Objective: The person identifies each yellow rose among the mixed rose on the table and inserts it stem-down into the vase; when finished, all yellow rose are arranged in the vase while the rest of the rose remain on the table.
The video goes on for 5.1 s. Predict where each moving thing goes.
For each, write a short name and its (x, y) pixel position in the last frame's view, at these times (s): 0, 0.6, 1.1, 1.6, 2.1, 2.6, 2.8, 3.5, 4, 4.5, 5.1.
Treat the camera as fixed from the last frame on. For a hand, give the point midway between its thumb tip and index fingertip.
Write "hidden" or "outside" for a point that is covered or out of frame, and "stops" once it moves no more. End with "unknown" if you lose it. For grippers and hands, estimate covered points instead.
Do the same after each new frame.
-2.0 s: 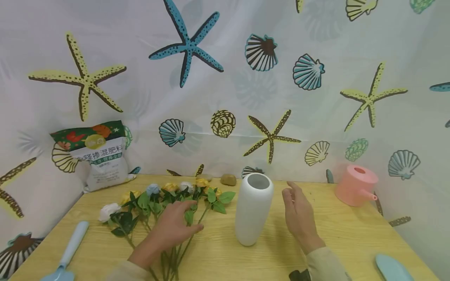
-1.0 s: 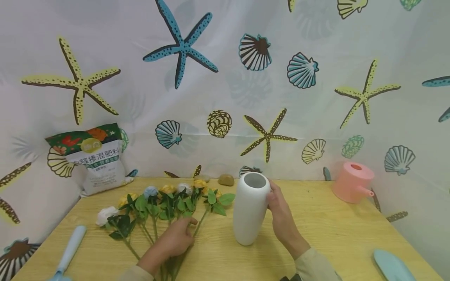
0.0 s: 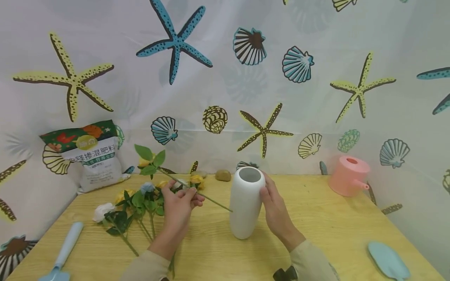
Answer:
yellow rose: (145, 162) (127, 143) (160, 121) (192, 111) (205, 115) (227, 127) (232, 140) (237, 152) stops
left hand: (182, 179) (177, 154) (204, 148) (224, 152) (227, 151) (234, 159) (236, 163) (231, 169) (196, 180) (181, 210) (180, 215)

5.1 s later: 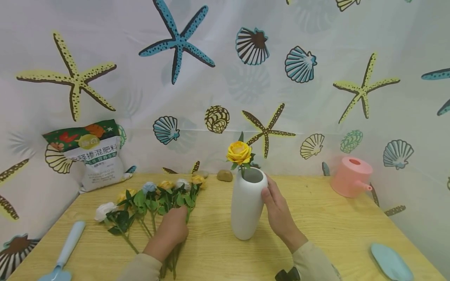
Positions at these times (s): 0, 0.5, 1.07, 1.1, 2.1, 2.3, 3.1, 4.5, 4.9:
yellow rose: (198, 180) (202, 170) (179, 146) (174, 145) (155, 106) (167, 104) (212, 114) (245, 145) (245, 145)
left hand: (182, 215) (192, 207) (198, 177) (198, 175) (203, 143) (209, 143) (224, 147) (217, 168) (183, 179)

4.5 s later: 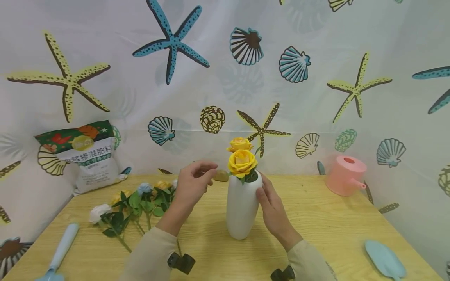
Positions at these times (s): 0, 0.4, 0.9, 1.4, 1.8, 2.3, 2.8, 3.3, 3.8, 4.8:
yellow rose: (163, 186) (163, 186) (163, 186) (163, 186) (166, 178) (162, 155) (160, 112) (141, 95) (187, 105) (225, 141)
left hand: (212, 168) (178, 180) (167, 199) (171, 204) (167, 199) (169, 179) (183, 144) (180, 126) (210, 138) (224, 156)

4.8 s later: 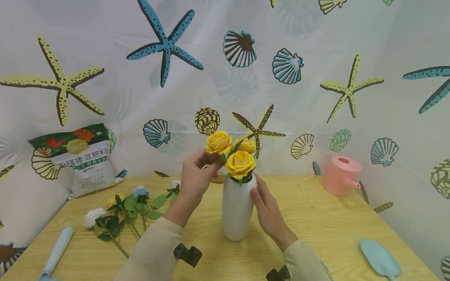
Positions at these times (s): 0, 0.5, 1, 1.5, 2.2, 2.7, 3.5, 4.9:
yellow rose: (116, 201) (116, 201) (116, 201) (116, 201) (115, 201) (117, 186) (149, 103) (193, 123)
left hand: (218, 158) (221, 162) (206, 167) (158, 192) (134, 213) (131, 203) (179, 144) (216, 160)

